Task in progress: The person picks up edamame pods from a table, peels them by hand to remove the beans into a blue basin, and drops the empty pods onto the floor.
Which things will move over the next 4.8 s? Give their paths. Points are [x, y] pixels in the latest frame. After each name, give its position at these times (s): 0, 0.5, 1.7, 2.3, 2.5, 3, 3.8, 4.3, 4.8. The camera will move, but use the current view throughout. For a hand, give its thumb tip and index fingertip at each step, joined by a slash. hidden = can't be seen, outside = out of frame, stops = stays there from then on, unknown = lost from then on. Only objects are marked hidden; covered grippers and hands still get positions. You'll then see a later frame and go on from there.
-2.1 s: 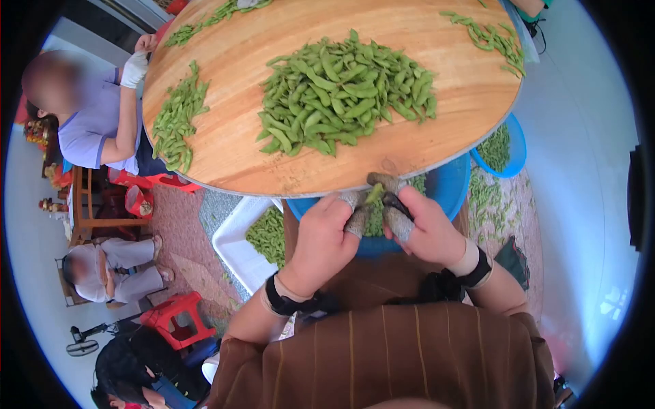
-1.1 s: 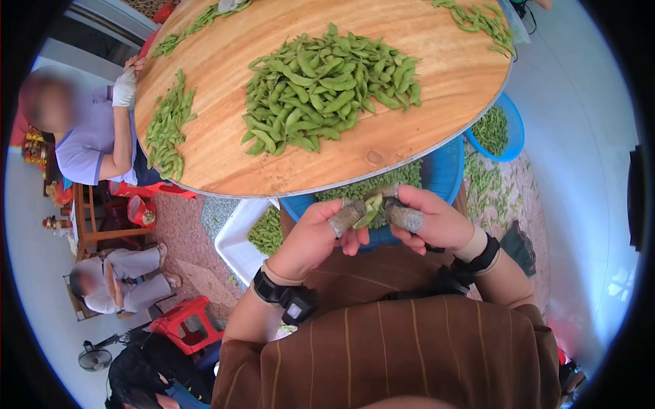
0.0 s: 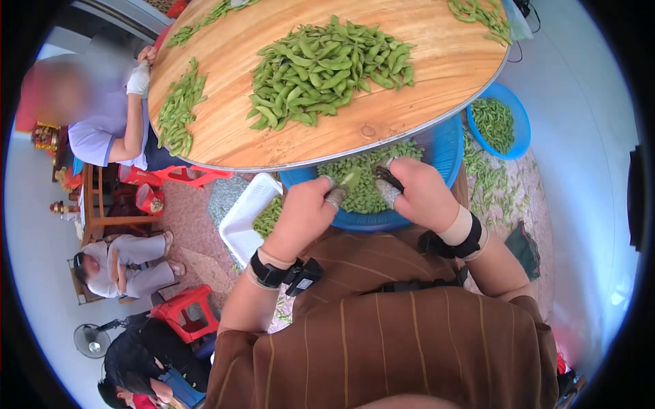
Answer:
green edamame pod: hidden hidden hidden hidden hidden [341, 163] [355, 176] [362, 180] [360, 178]
left hand: [330, 194]/[330, 193] [375, 225]/[380, 231] [252, 135]/[252, 116] [259, 143]/[258, 127] [262, 141]/[261, 130] [320, 188]/[321, 162] [351, 191]/[359, 180] [357, 199]/[362, 194] [356, 184]/[358, 190]
right hand: [392, 188]/[392, 178] [382, 207]/[374, 198] [383, 196]/[381, 182] [379, 199]/[377, 184] [381, 200]/[380, 187] [366, 184]/[365, 177] [382, 197]/[362, 177] [378, 185]/[359, 178] [379, 187]/[364, 180]

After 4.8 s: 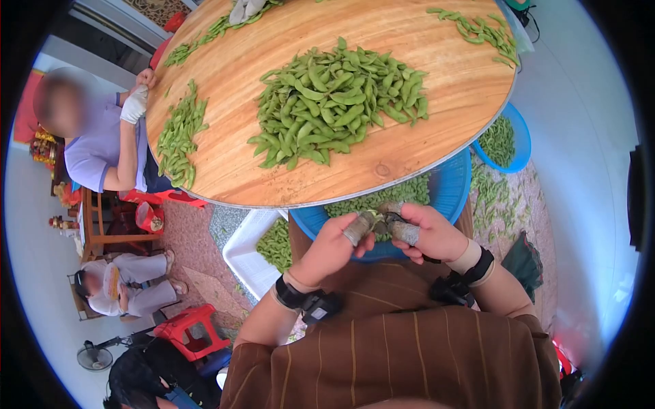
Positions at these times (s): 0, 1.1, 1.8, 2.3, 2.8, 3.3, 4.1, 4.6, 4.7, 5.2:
small black peeling knife: [395, 218] [384, 220] [385, 222] [394, 212] [397, 210] [407, 203] [400, 205] [393, 212] [397, 208] [403, 209]
green edamame pod: [374, 218] [346, 223] hidden hidden hidden hidden hidden hidden hidden hidden
green edamame pod: hidden hidden hidden [366, 201] [378, 211] [379, 217] [370, 219] [341, 235] [314, 252] hidden
left hand: [370, 224]/[371, 228] [336, 229]/[351, 213] [295, 165]/[297, 144] [355, 223]/[363, 200] [360, 222]/[364, 209] [359, 213]/[373, 230] [366, 224]/[372, 229] [336, 242]/[344, 248] [306, 259]/[304, 260] [280, 160]/[279, 159]
right hand: [394, 228]/[378, 220] [388, 227]/[387, 218] [389, 233]/[388, 222] [397, 230]/[381, 217] [394, 223]/[380, 211] [399, 215]/[389, 202] [390, 214]/[397, 208] [381, 232]/[382, 231] [385, 222]/[387, 221] [393, 219]/[405, 221]

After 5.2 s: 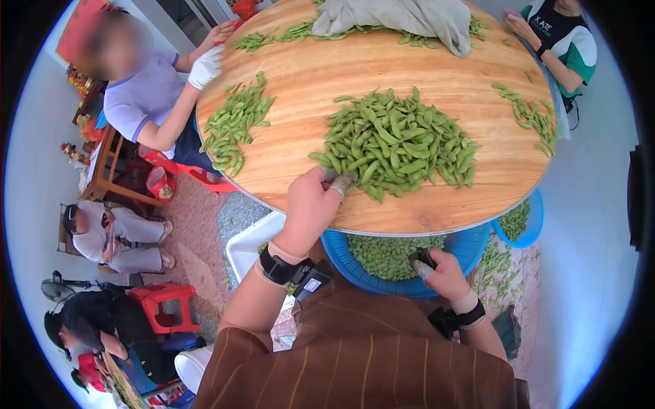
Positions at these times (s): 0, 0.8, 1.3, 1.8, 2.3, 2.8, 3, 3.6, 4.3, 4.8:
small black peeling knife: [425, 258] [433, 249] [426, 259] [422, 262] [430, 259] [416, 262] [409, 263] [416, 268] [439, 263] [433, 262]
green edamame pod: hidden [405, 269] [409, 250] [408, 257] [411, 256] [356, 270] hidden hidden hidden hidden
left hand: [337, 183]/[335, 181] [397, 277]/[405, 275] [388, 266]/[398, 257] [396, 259]/[397, 255] [388, 270]/[403, 267] [335, 275]/[347, 267] [329, 263]/[338, 252] [373, 176]/[384, 162] [397, 266]/[414, 258] [406, 265]/[416, 261]
right hand: [414, 264]/[423, 269] [418, 258]/[416, 252] [420, 270]/[411, 255] [417, 269]/[407, 262] [415, 268]/[420, 256] [417, 271]/[419, 258] [412, 271]/[413, 259] [415, 275]/[419, 268] [436, 273]/[424, 249] [431, 268]/[415, 258]

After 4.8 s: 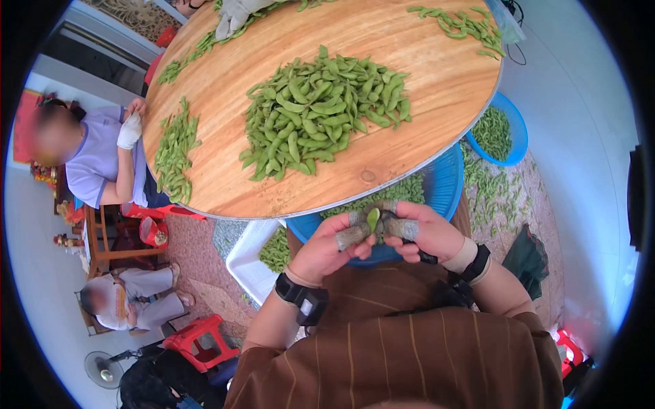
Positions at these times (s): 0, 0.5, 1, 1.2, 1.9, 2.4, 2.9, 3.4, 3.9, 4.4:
small black peeling knife: [391, 217] [384, 217] [393, 213] [390, 206] [399, 205] [402, 203] [388, 218] [396, 209] [389, 225] [395, 219]
green edamame pod: [372, 219] [365, 217] [370, 226] [369, 224] [376, 226] [375, 225] [367, 225] [359, 222] [370, 232] hidden
left hand: [363, 230]/[374, 222] [359, 230]/[355, 220] [370, 239]/[380, 241] [355, 238]/[370, 233] [359, 216]/[368, 216] [360, 225]/[366, 225] [365, 234]/[367, 235] [357, 236]/[363, 241] [363, 235]/[358, 235] [372, 245]/[377, 247]
right hand: [390, 225]/[371, 218] [382, 225]/[367, 219] [385, 223]/[379, 210] [392, 218]/[391, 202] [385, 218]/[392, 222] [386, 215]/[392, 217] [384, 228]/[392, 218] [394, 218]/[396, 207] [389, 234]/[397, 228] [385, 236]/[386, 238]

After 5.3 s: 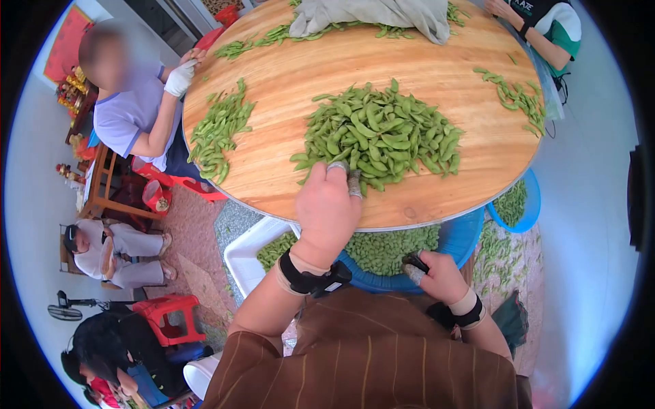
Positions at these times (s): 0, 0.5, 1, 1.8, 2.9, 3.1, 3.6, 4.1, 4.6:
small black peeling knife: [417, 262] [412, 264] [416, 261] [435, 245] [423, 254] [416, 257] [420, 259] [419, 250] [419, 249]
green edamame pod: hidden hidden hidden [407, 255] [409, 253] [399, 255] [402, 260] [386, 251] [330, 264]
left hand: [346, 189]/[340, 180] [345, 193]/[339, 185] [343, 205]/[340, 196] [399, 266]/[406, 254] [401, 261]/[412, 261] [387, 267]/[389, 256] [394, 261]/[404, 264] [385, 262]/[396, 253] [322, 270]/[323, 260]
right hand: [409, 269]/[421, 269] [405, 271]/[415, 270] [407, 270]/[418, 267] [421, 251]/[417, 251] [424, 265]/[405, 250] [413, 267]/[399, 252] [423, 266]/[406, 254] [414, 260]/[424, 249] [409, 256]/[418, 254]

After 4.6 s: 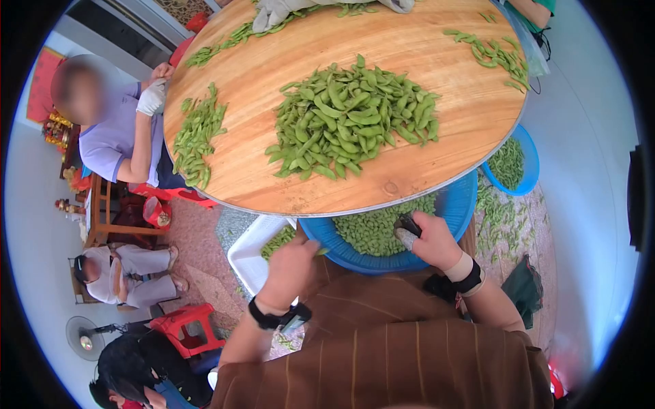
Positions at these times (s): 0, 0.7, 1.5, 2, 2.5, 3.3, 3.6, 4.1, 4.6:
small black peeling knife: [409, 225] [419, 230] [420, 232] [413, 219] [413, 227] [410, 230] [407, 226] [408, 242] [405, 237]
green edamame pod: hidden hidden [365, 174] [392, 221] [393, 227] [390, 234] [385, 236] hidden hidden
left hand: [314, 259]/[314, 249] [355, 182]/[366, 185] [361, 195]/[372, 204] [383, 242]/[392, 243] [373, 236]/[381, 232] [382, 239]/[389, 247] [384, 246]/[387, 253] [397, 275]/[398, 281] [281, 253]/[277, 249]
right hand: [400, 233]/[409, 230] [411, 239]/[418, 236] [409, 243]/[414, 240] [402, 232]/[401, 232] [410, 239]/[393, 218] [408, 240]/[393, 230] [407, 238]/[406, 222] [399, 262]/[403, 259] [396, 248]/[408, 242]

